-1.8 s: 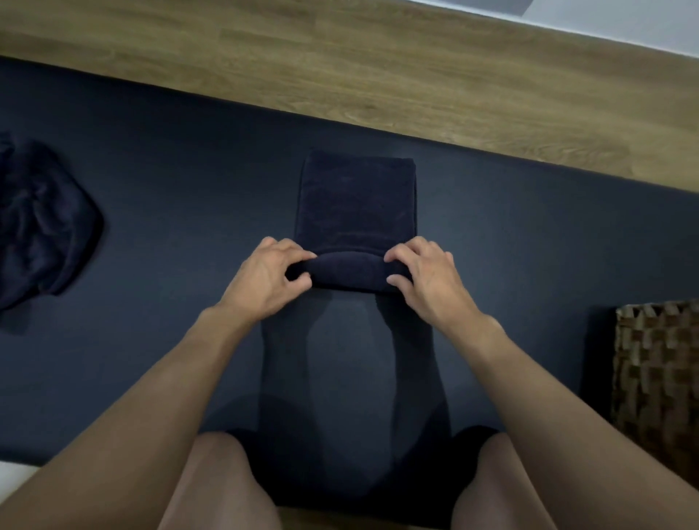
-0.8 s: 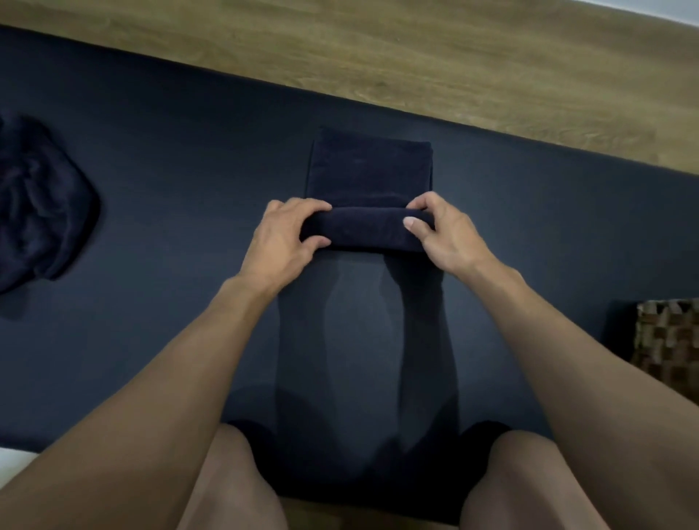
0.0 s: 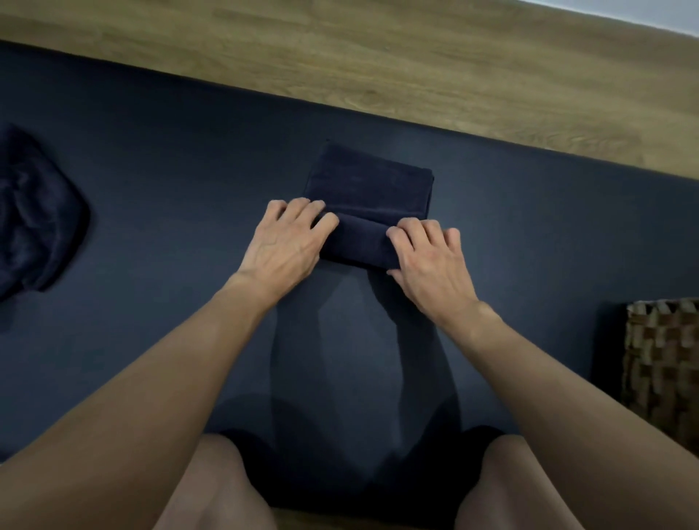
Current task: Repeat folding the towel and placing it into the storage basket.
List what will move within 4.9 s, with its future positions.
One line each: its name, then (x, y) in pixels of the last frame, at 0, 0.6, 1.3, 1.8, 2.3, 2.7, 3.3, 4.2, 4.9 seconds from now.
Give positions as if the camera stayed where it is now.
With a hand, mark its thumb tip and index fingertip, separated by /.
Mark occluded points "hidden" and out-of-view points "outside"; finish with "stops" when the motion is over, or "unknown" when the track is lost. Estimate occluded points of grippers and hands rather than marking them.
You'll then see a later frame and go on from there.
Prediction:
navy towel: (368, 211) (372, 203) (386, 179) (581, 278) outside outside outside hidden hidden
left hand: (306, 248)/(318, 226) (327, 171)/(324, 158) (347, 170)/(345, 132) (523, 188)/(488, 236) outside outside outside (356, 196)/(355, 154) outside
right hand: (399, 274)/(401, 235) (415, 205)/(417, 197) (422, 192)/(430, 163) outside/(679, 252) outside outside outside (395, 233)/(393, 198) outside

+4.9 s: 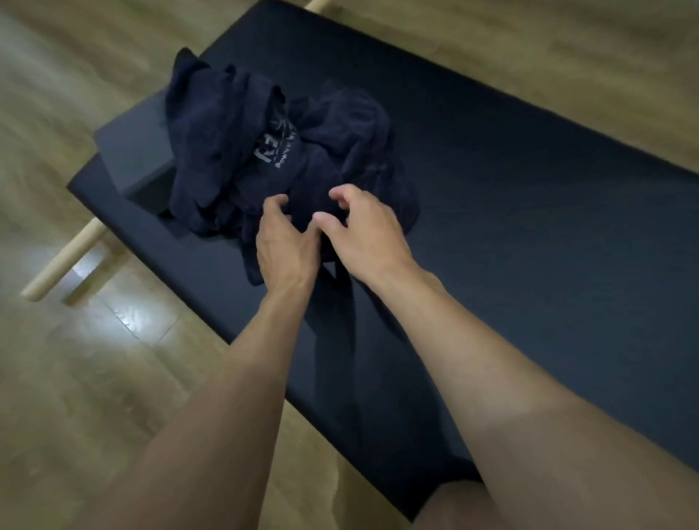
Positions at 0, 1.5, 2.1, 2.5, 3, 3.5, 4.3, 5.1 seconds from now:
navy towel: (352, 153) hidden hidden hidden hidden hidden hidden outside

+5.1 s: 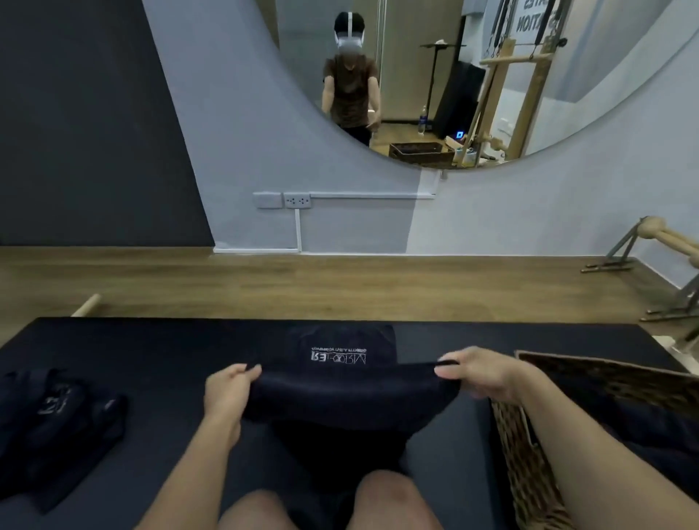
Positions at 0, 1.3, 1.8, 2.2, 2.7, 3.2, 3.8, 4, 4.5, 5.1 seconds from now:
navy towel: (347, 393) (339, 377) (339, 376) (338, 389) (339, 360) (341, 363) (327, 375) stops
left hand: (262, 368)/(259, 365) (288, 336)/(280, 336) (277, 425)/(272, 433) (263, 438)/(263, 431) (289, 336)/(289, 325) (294, 362)/(289, 360) (316, 412)/(310, 419) (303, 428)/(296, 418) (305, 431)/(313, 412) (307, 414)/(301, 413)
right hand: (436, 371)/(436, 381) (397, 339)/(402, 339) (407, 419)/(407, 423) (415, 431)/(415, 428) (401, 334)/(401, 330) (381, 348)/(389, 351) (359, 403)/(367, 396) (353, 411)/(346, 403) (357, 421)/(353, 412) (357, 407)/(354, 400)

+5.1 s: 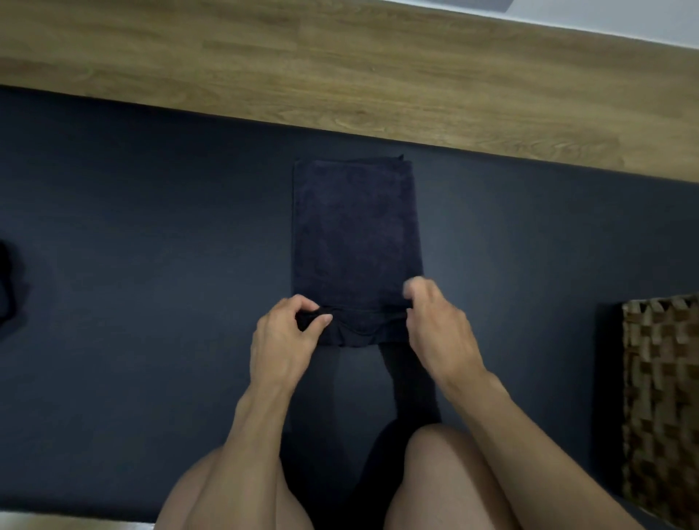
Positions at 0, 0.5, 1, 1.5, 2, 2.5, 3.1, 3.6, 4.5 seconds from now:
navy towel: (356, 251) (357, 251) (356, 237) (356, 231) (355, 215) (359, 237) (361, 232) (360, 206) (385, 216)
left hand: (328, 313)/(317, 309) (325, 350)/(335, 316) (314, 303)/(330, 286) (310, 309)/(311, 278) (309, 241)/(321, 231) (304, 252)/(310, 257) (313, 280)/(308, 234) (313, 191)/(297, 188) (354, 186)/(332, 192)
right hand: (413, 308)/(409, 298) (410, 351)/(389, 332) (410, 307)/(390, 293) (403, 312)/(401, 277) (400, 238)/(401, 234) (397, 268)/(406, 253) (412, 296)/(408, 255) (417, 191)/(424, 188) (442, 201)/(438, 203)

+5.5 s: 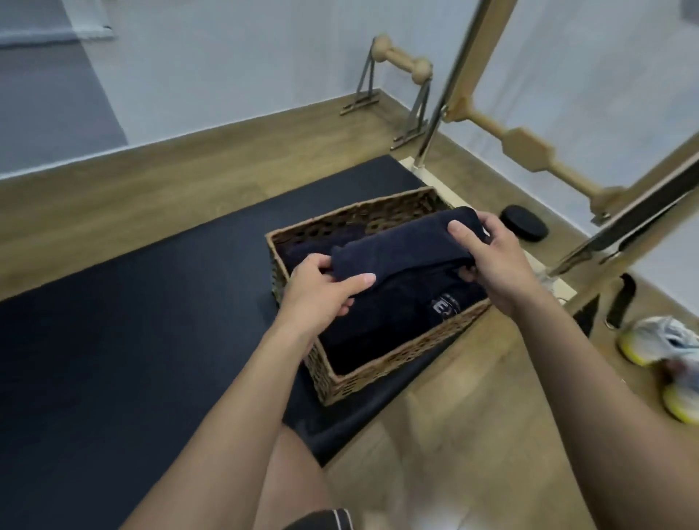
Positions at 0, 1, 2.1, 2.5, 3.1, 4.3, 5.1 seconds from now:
navy towel: (404, 249) (443, 296) hidden hidden hidden hidden hidden
left hand: (374, 277)/(348, 261) (430, 313)/(414, 295) outside outside outside unknown
right hand: (450, 217)/(455, 216) (466, 274)/(465, 258) outside outside outside unknown

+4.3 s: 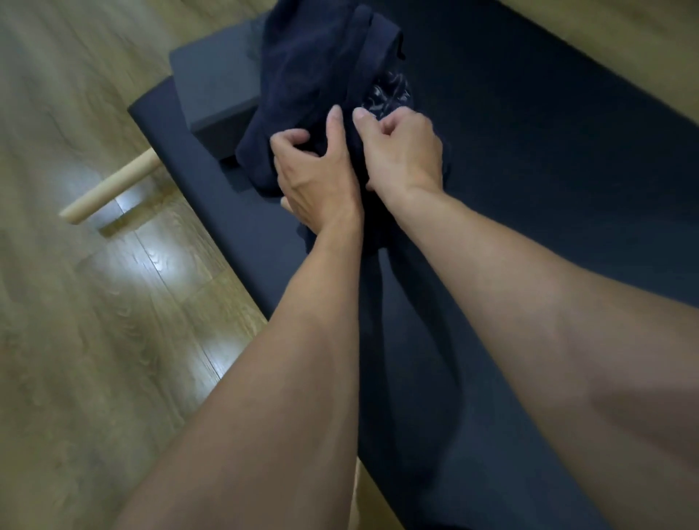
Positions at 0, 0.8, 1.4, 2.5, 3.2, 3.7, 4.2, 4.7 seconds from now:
right hand: (357, 101)/(369, 136) outside unknown

